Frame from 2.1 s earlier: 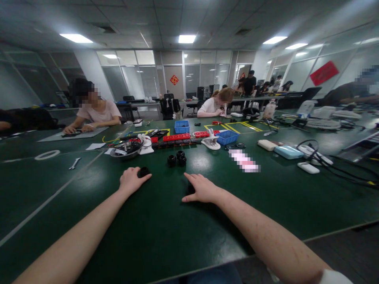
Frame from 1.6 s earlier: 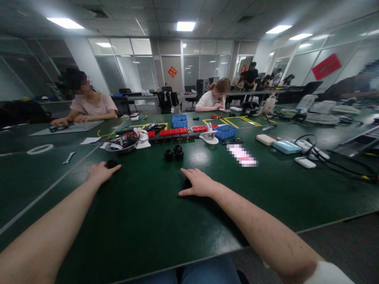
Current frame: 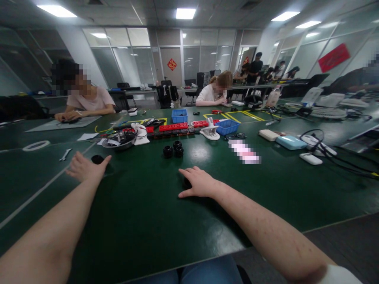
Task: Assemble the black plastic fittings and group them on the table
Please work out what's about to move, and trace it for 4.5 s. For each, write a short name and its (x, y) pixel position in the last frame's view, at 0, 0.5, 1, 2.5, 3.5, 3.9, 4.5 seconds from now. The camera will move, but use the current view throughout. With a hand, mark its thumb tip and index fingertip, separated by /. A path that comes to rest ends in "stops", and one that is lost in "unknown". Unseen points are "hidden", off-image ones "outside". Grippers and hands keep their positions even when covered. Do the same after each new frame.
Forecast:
black plastic cap nut: (187, 184) (187, 184) (187, 184) (183, 184) (127, 162) (125, 161) (122, 161)
left hand: (110, 155)/(77, 153) (126, 161)/(110, 147) (176, 185)/(171, 164) (188, 189)/(189, 177) (135, 162)/(128, 158) (133, 161)/(126, 158) (130, 161)/(122, 158)
right hand: (179, 197)/(179, 169) (179, 199)/(179, 170) (182, 198)/(179, 169) (185, 167)/(187, 161) (183, 172)/(184, 168) stops

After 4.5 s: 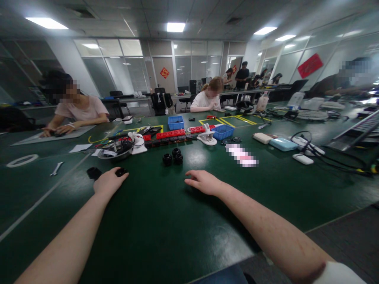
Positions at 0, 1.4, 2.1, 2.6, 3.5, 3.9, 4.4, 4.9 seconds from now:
black plastic cap nut: (120, 172) (82, 167) (92, 167) (95, 165) (95, 168) stops
black plastic fitting with cap: (176, 152) (176, 152) (176, 152) (176, 152) (176, 152) (181, 153) (195, 154) (198, 166)
left hand: (129, 171)/(120, 169) (95, 165)/(74, 165) (102, 166)/(87, 167) (106, 166)/(90, 167) (102, 152)/(81, 147) (178, 197)/(184, 178) (177, 191)/(180, 175) (171, 191)/(176, 183)
right hand: (185, 181)/(185, 176) (185, 183)/(185, 177) (185, 184)/(186, 180) (186, 185)/(186, 181) (173, 144)/(175, 142) (178, 150)/(180, 150) (193, 152)/(194, 151) unknown

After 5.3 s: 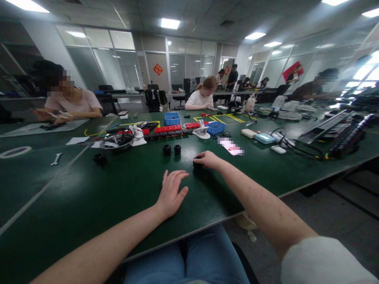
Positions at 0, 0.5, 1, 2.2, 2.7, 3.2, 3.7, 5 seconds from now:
black plastic fitting with cap: (198, 164) (190, 175) (180, 183) (181, 183) (181, 183) (180, 184) hidden (182, 183)
left hand: (187, 185)/(189, 176) (187, 189)/(180, 169) (187, 191)/(183, 178) (183, 198)/(183, 183) stops
right hand: (195, 160)/(196, 160) (185, 173)/(185, 169) (179, 183)/(174, 179) (181, 180)/(175, 175) (180, 179)/(175, 175) (182, 182)/(174, 185) (180, 187)/(171, 184) (180, 185)/(180, 175)

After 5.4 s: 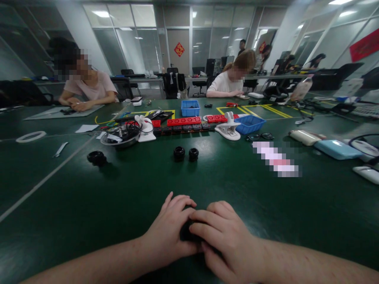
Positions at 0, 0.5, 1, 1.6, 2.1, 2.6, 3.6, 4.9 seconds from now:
black plastic fitting with cap: (191, 230) (193, 227) (195, 229) (192, 229) (195, 231) (193, 232) (195, 231) (199, 228)
left hand: (197, 244)/(201, 219) (194, 242)/(199, 222) (195, 243)/(202, 214) (189, 240)/(200, 220) (190, 240)/(200, 217) (190, 240)/(200, 215) (193, 241)/(199, 218) (198, 245)/(201, 214)
right hand: (206, 246)/(189, 235) (201, 249)/(187, 238) (197, 247)/(190, 214) (199, 246)/(188, 243) (205, 243)/(189, 230) (201, 243)/(188, 225) (200, 240)/(192, 225) (194, 258)/(193, 217)

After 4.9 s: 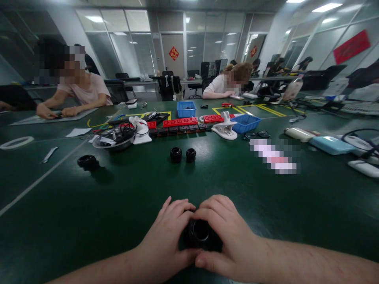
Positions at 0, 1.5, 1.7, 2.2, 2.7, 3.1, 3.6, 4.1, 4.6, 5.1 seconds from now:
black plastic fitting with cap: (198, 233) (198, 231) (194, 235) (190, 235) (199, 232) (189, 239) (197, 237) (196, 237) (193, 237) (200, 231)
left hand: (199, 251)/(201, 217) (196, 249)/(199, 220) (193, 246)/(199, 221) (197, 249)/(200, 213) (192, 248)/(199, 221) (192, 246)/(202, 215) (195, 249)/(201, 214) (189, 245)/(201, 218) (197, 249)/(201, 213) (197, 251)/(201, 217)
right hand: (194, 268)/(192, 220) (198, 250)/(192, 220) (206, 248)/(187, 233) (215, 257)/(196, 253) (198, 249)/(196, 227) (206, 257)/(193, 261) (201, 257)/(188, 225) (204, 249)/(189, 237) (205, 269)/(187, 250) (196, 255)/(192, 220)

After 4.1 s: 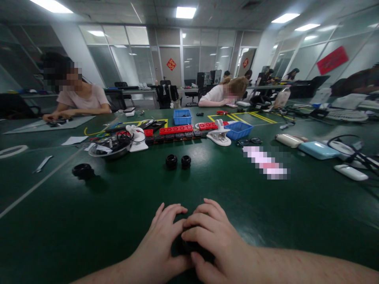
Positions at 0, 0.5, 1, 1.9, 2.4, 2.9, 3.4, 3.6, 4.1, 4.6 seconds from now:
left hand: (183, 254)/(196, 226) (191, 258)/(196, 220) (191, 260)/(196, 224) (191, 258)/(196, 221) (186, 258)/(194, 221) (185, 256)/(196, 221) (190, 257)/(196, 219) (190, 259)/(195, 222) (183, 254)/(196, 224) (192, 259)/(197, 225)
right hand: (197, 256)/(182, 245) (197, 277)/(180, 258) (188, 263)/(185, 227) (198, 265)/(186, 259) (188, 266)/(185, 226) (192, 262)/(180, 254) (190, 276)/(179, 242) (189, 265)/(187, 225) (197, 258)/(182, 242) (204, 262)/(183, 256)

